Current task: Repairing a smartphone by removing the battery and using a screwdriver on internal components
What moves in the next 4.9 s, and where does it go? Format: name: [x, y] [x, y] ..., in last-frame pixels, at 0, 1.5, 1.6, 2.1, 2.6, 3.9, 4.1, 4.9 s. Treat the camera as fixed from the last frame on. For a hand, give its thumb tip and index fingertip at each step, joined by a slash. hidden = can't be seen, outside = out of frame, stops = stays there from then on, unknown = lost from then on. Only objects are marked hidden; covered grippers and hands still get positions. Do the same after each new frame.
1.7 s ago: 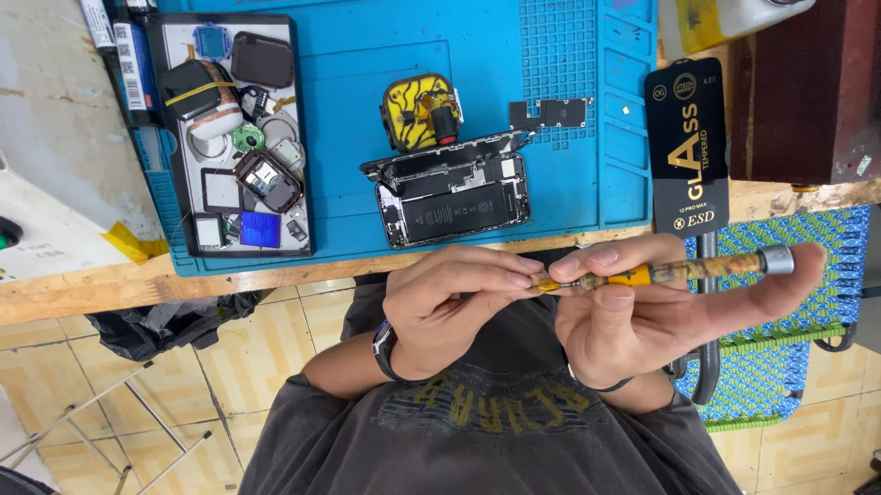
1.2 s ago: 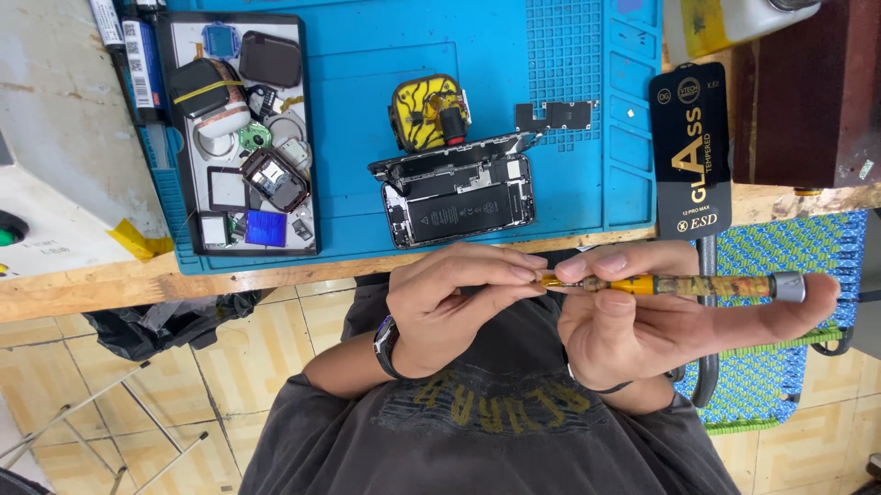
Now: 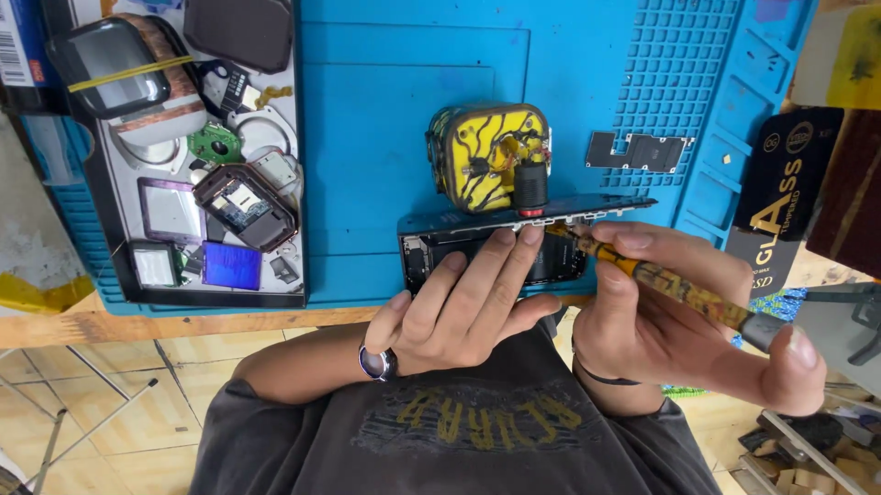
yellow precision screwdriver with silver cap: [661, 281] [618, 286] [618, 284] [595, 280] [620, 283] [637, 277] stops
left hand: [569, 305]/[530, 229] [563, 306]/[529, 232] [558, 305]/[531, 232] [546, 303]/[530, 232] [533, 305]/[527, 235] [542, 301]/[536, 238] stops
right hand: [625, 265]/[776, 340] [597, 285]/[688, 354] [598, 277]/[684, 347] [574, 270]/[651, 349] [614, 297]/[689, 350] [596, 285]/[702, 335] [580, 272]/[693, 342] [602, 263]/[705, 331]

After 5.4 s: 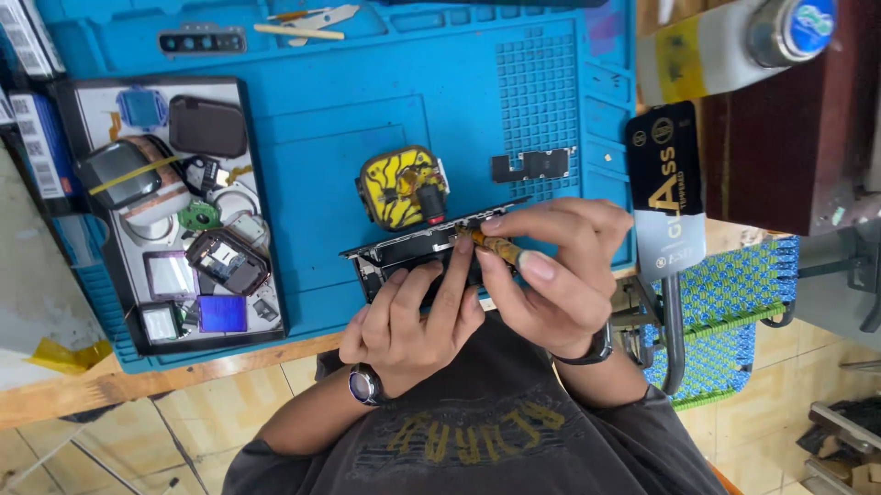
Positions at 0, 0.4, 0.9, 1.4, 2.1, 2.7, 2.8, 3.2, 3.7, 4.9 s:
yellow precision screwdriver with silver cap: [498, 247] [731, 80] [640, 30] [643, 37] [630, 352] [645, 380] [643, 380] [656, 416] [653, 403] [499, 237]
left hand: [477, 291]/[463, 242] [472, 308]/[466, 259] [468, 319]/[464, 273] [472, 319]/[466, 276] [515, 409]/[498, 394] [508, 405]/[496, 397] [507, 404]/[495, 396] [504, 399]/[497, 395] [514, 395]/[494, 383] [451, 280]/[444, 242]
right hand: [491, 254]/[531, 268] [696, 89]/outside [589, 52]/outside [593, 47]/outside [582, 367]/[732, 284] [579, 370]/[773, 365] [575, 364]/[772, 372] [572, 372]/[804, 491] [583, 361]/[791, 460] [482, 229]/[532, 241]

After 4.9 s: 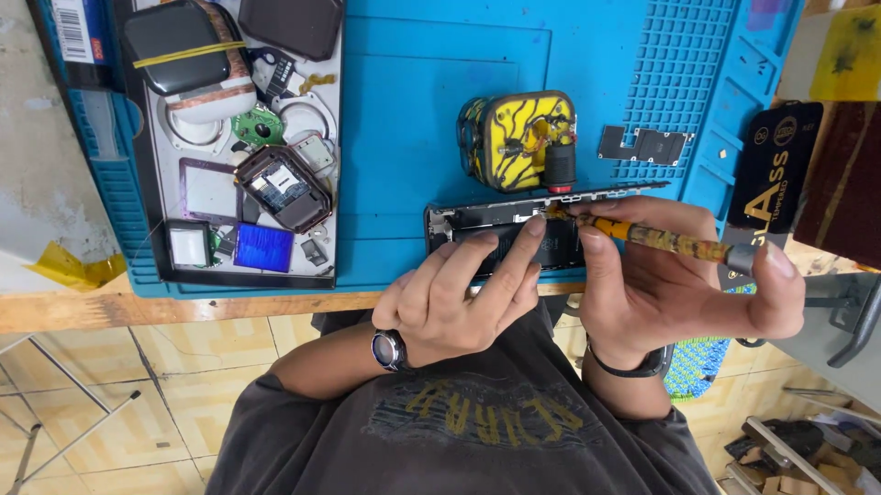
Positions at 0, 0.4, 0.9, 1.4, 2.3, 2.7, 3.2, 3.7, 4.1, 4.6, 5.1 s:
yellow precision screwdriver with silver cap: [650, 238] [644, 239] [639, 242] [617, 248] [602, 259] [606, 265] [626, 276] [624, 286] [628, 297] outside outside
left hand: [537, 268]/[536, 223] [536, 270]/[535, 225] [538, 270]/[536, 224] [534, 272]/[536, 224] [535, 274]/[534, 227] [533, 275]/[535, 228] [545, 290]/[546, 238] [544, 303]/[554, 258] [545, 300]/[549, 262] [539, 297]/[555, 272] [553, 332]/[555, 325]
right hand: [600, 219]/[749, 263] [598, 224]/[744, 269] [592, 225]/[726, 271] [575, 245]/[699, 292] [597, 287]/[688, 307] [599, 259]/[681, 320] [610, 267]/[698, 317] [584, 271]/[671, 312] [586, 271]/[713, 329] outside [807, 31]/outside

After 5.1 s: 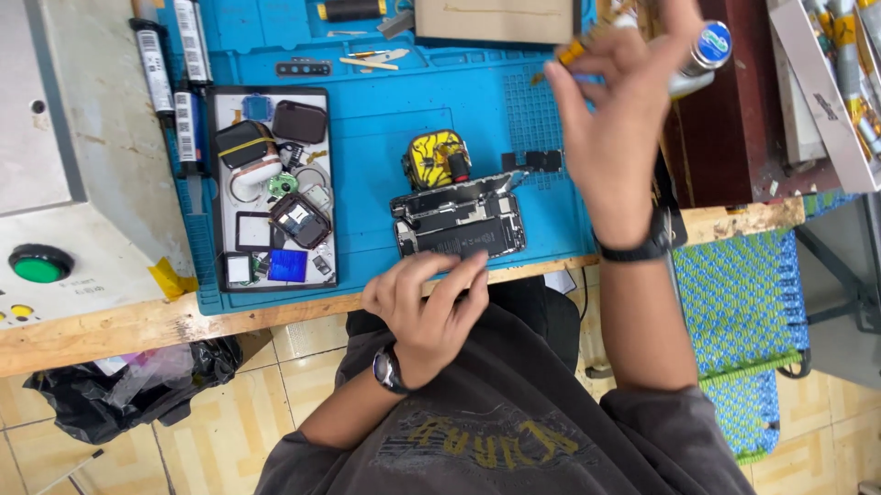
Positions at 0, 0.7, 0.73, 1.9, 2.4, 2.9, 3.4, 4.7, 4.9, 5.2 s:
yellow precision screwdriver with silver cap: [581, 47] [618, 255] [619, 255] [624, 263] [620, 249] [512, 204] [487, 192] [470, 204] stops
left hand: [481, 263]/[479, 255] [516, 308]/[508, 289] [516, 309]/[508, 291] [514, 291]/[501, 278] [515, 288]/[501, 270] [494, 260]/[484, 247] [486, 244]/[474, 219] [481, 250]/[472, 222] stops
right hand: [549, 64]/[637, 7] [569, 272]/[714, 208] [568, 272]/[711, 208] [561, 263]/[720, 245] [560, 253]/[712, 224] [497, 209]/[546, 192] [481, 204]/[502, 174] [483, 224]/[486, 195] [489, 222]/[490, 198] [475, 226]/[483, 203]

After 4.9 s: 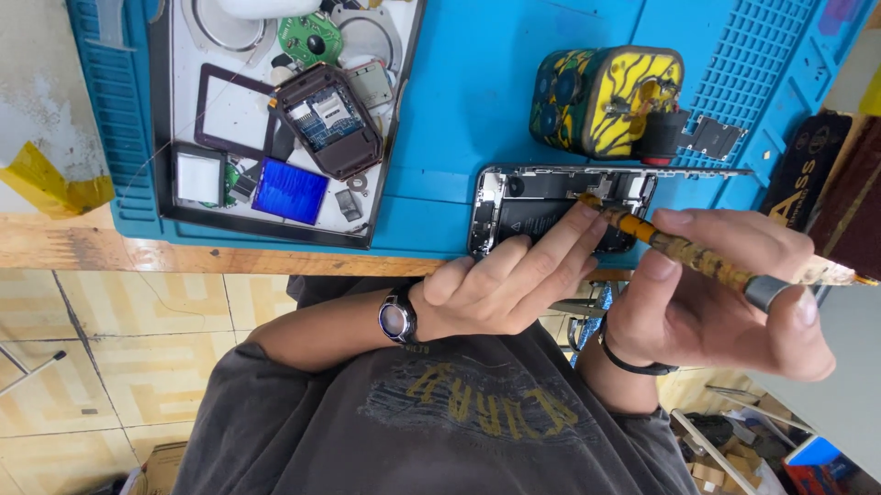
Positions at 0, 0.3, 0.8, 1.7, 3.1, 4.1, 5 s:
yellow precision screwdriver with silver cap: [674, 246] [670, 249] [680, 250] outside outside [866, 489] outside
left hand: [602, 274]/[603, 222] [599, 272]/[601, 224] [601, 272]/[602, 223] [614, 296]/[638, 266] outside/[760, 488] [729, 483]/[738, 475] [618, 356]/[631, 349]
right hand: [663, 258]/[794, 300] [638, 258]/[776, 305] [655, 252]/[793, 306] outside [731, 397]/outside [722, 396]/outside [760, 302]/outside

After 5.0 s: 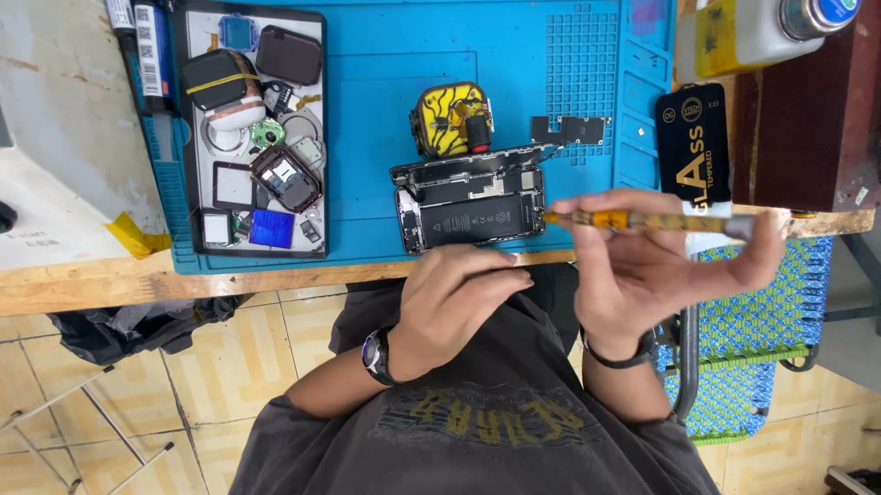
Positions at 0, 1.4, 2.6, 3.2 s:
yellow precision screwdriver with silver cap: [647, 220] [547, 183] [520, 185] [542, 192]
left hand: [521, 284]/[525, 274] [511, 273]/[517, 267] [505, 270]/[511, 264] [534, 281]/[531, 276]
right hand: [594, 210]/[752, 228] [523, 188]/[582, 178] [522, 189]/[558, 191] [525, 194]/[568, 183]

